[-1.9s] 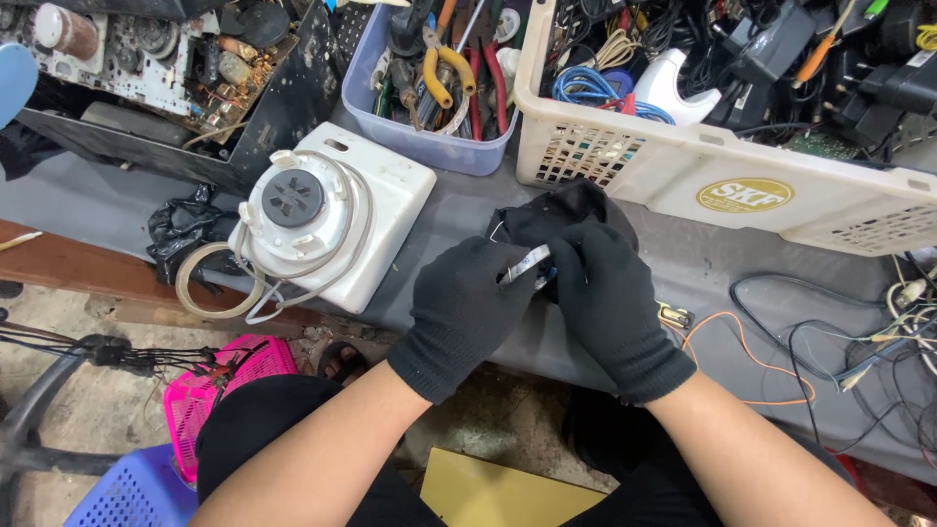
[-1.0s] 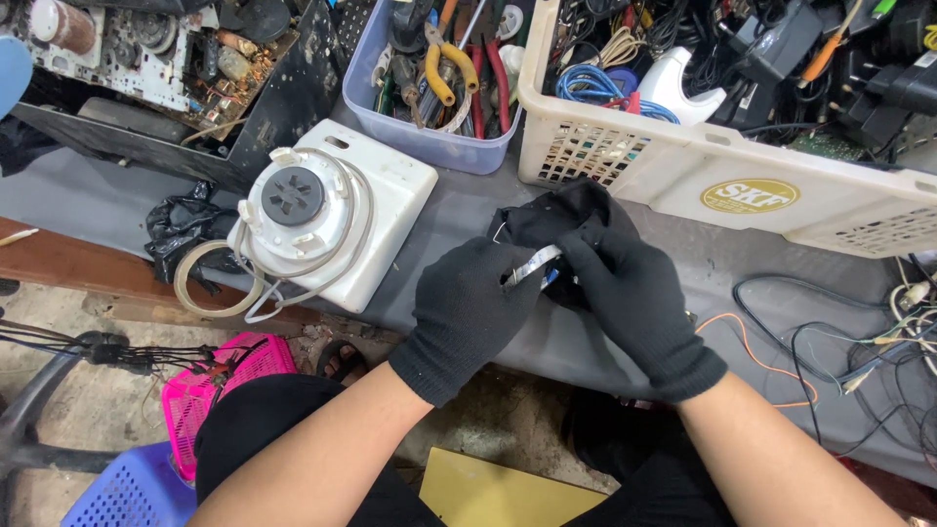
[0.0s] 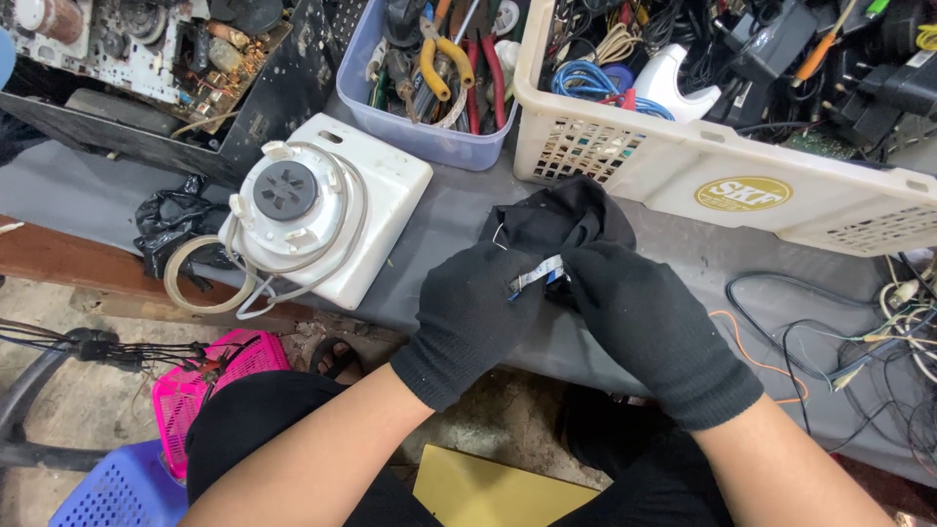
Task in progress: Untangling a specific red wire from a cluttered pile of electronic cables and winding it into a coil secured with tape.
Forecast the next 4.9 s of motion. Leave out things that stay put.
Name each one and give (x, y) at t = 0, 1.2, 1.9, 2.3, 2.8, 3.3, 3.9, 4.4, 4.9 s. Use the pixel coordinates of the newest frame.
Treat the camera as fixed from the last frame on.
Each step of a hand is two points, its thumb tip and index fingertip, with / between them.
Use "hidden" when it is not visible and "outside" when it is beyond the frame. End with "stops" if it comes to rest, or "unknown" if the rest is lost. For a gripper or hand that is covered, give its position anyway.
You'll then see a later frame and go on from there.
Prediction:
left hand: (548, 290)/(533, 248) (553, 295)/(529, 252) (548, 288)/(533, 251) (540, 280)/(530, 246) (540, 275)/(529, 255) (543, 280)/(527, 257) (538, 273)/(528, 262) (541, 280)/(532, 250) (531, 263)/(522, 238)
right hand: (566, 281)/(572, 273) (569, 261)/(573, 252) (566, 273)/(570, 267) (565, 271)/(575, 260) (566, 251)/(570, 247) (562, 253)/(562, 244) (574, 254)/(575, 249) (579, 243)/(579, 251) (587, 246)/(590, 266)

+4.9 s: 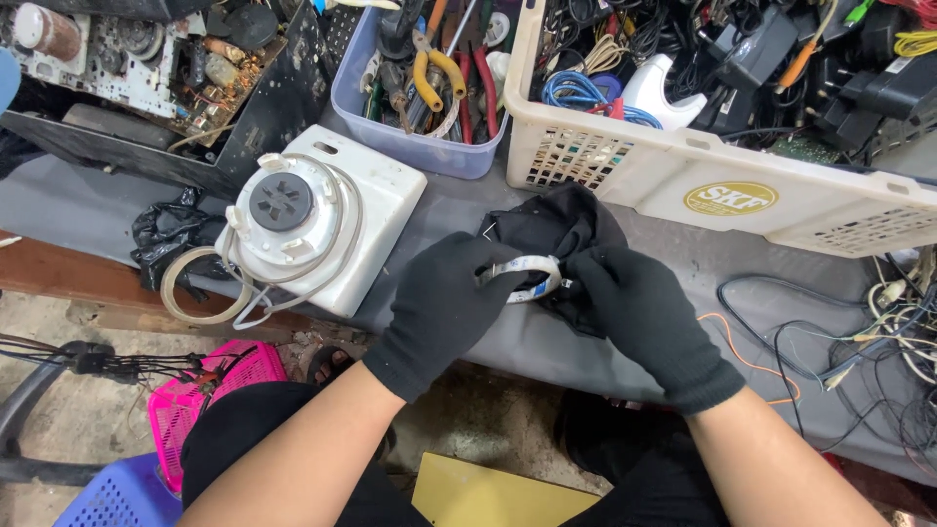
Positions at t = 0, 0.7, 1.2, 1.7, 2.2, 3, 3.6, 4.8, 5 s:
roll of white and blue tape: (524, 278) (513, 292) (543, 285) (684, 277) (784, 241) stops
left hand: (524, 271)/(514, 245) (507, 258)/(523, 237) (544, 252)/(554, 224) (691, 236)/(678, 224) (776, 225)/(765, 247) (796, 219)/(773, 227) (664, 252)/(664, 243) outside outside
right hand: (578, 253)/(582, 272) (559, 288)/(538, 259) (580, 267)/(577, 256) (731, 216)/(732, 207) (848, 158)/(836, 163) (846, 130)/(870, 96) (926, 191)/outside outside outside

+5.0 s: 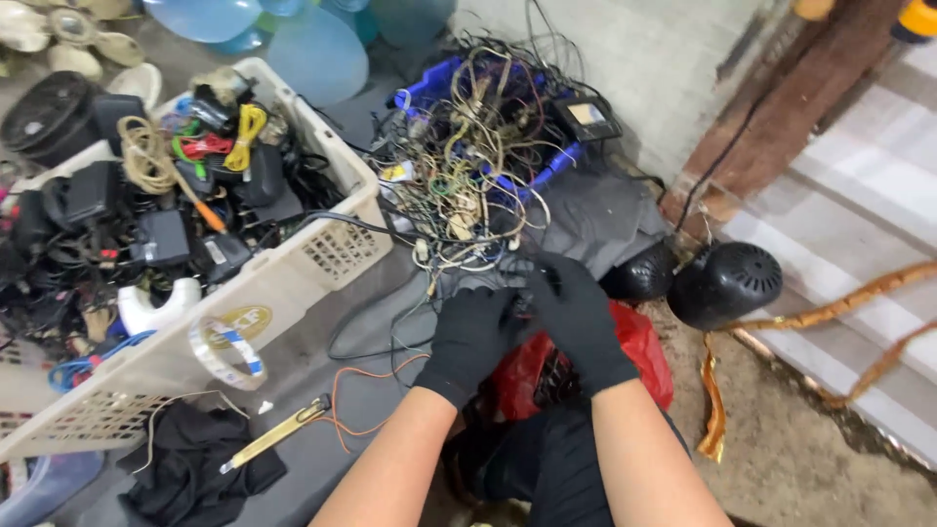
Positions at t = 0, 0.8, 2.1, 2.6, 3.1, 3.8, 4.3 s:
thin black cable with plug: (520, 293) (482, 278) (511, 284) (510, 303) (490, 311) (500, 284) (466, 282)
left hand: (527, 317)/(517, 286) (466, 293)/(451, 276) (525, 335)/(536, 297) (515, 321)/(516, 331) (503, 328)/(491, 360) unknown
right hand: (535, 266)/(541, 248) (509, 267)/(511, 239) (506, 277)/(512, 242) (514, 268)/(511, 243) (480, 296)/(478, 268) (496, 255)/(497, 250) (477, 269)/(465, 253)

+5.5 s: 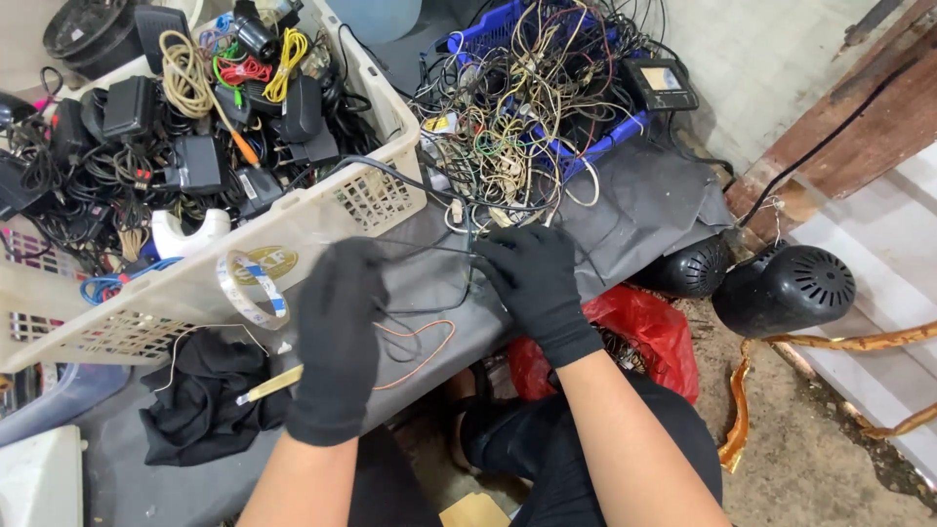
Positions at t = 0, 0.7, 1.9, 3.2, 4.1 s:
thin black cable with plug: (454, 252) (343, 254) (428, 313) (442, 306) (292, 406)
left hand: (347, 245)/(381, 257) (120, 262)/(172, 284) (420, 309)/(403, 296) (442, 275)/(439, 268) (280, 408)/(289, 403)
right hand: (480, 260)/(474, 249) (534, 234)/(531, 218) (440, 322)/(459, 307) (439, 330)/(470, 325) (314, 412)/(297, 370)

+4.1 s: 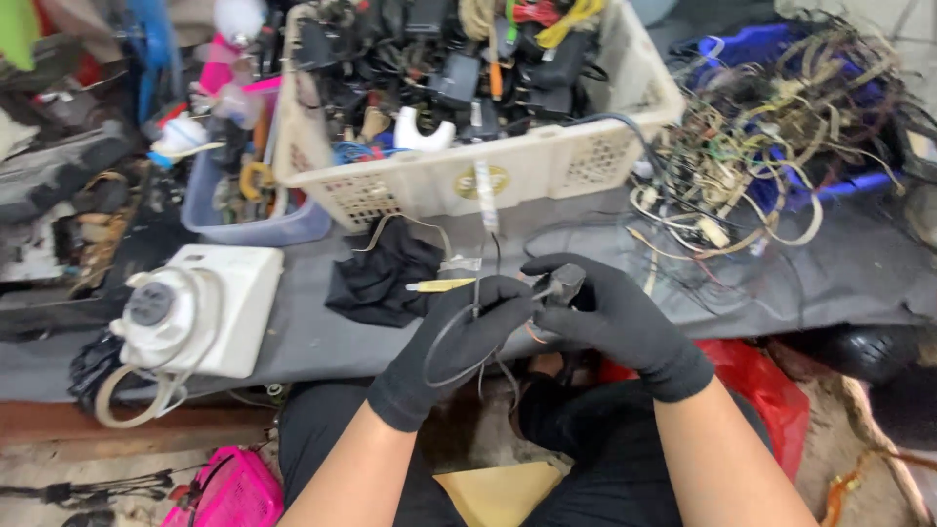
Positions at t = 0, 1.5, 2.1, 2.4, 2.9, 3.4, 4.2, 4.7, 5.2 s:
black cloth: (384, 275) (384, 275) (387, 278) (390, 263) (423, 261) (384, 298) (411, 253) (338, 264) (352, 259)
thin black cable with plug: (527, 300) (278, 278) (283, 263) (276, 256) (262, 252) (299, 269) (304, 266) (333, 291) (353, 308)
left hand: (526, 296)/(531, 296) (263, 300)/(242, 268) (285, 263)/(275, 246) (278, 255)/(268, 239) (268, 249)/(265, 237) (307, 267)/(303, 259) (308, 268)/(302, 252) (349, 287)/(340, 272) (363, 294)/(351, 282)
right hand: (542, 313)/(534, 274) (305, 239)/(319, 235) (322, 294)/(323, 272) (332, 282)/(329, 278) (392, 184)/(387, 184) (333, 243)/(340, 215) (388, 179)/(393, 188) (311, 284)/(293, 261) (332, 287)/(320, 262)

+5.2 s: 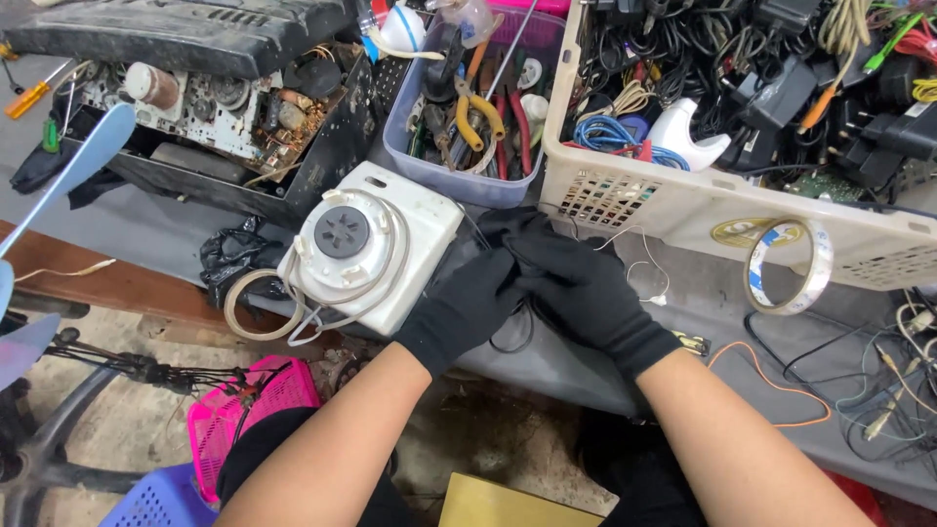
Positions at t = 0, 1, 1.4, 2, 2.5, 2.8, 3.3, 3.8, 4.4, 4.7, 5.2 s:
black cloth: (524, 242) (520, 245) (552, 284) (557, 274) (540, 245) (538, 260) (539, 255) (567, 264) (539, 263) (537, 273) (545, 282)
thin black cable with plug: (512, 300) (514, 294) (516, 280) (517, 269) (524, 270) (522, 271) (521, 267) (525, 263) (516, 296) (522, 282) (529, 278)
left hand: (530, 289)/(519, 270) (530, 278)/(521, 262) (534, 275)/(521, 257) (535, 254)/(519, 231) (515, 281)/(516, 233) (522, 285)/(523, 231) (525, 281)/(518, 232) (542, 274)/(535, 240) (520, 288)/(515, 274) (527, 284)/(528, 263) (533, 283)/(533, 259)
right hand: (524, 281)/(523, 248) (510, 268)/(517, 232) (534, 261)/(530, 227) (581, 211)/(564, 225) (504, 269)/(529, 249) (538, 255)/(536, 250) (524, 258)/(534, 244) (593, 212)/(563, 253) (529, 250)/(523, 230) (547, 238)/(538, 228) (553, 242)/(542, 242)

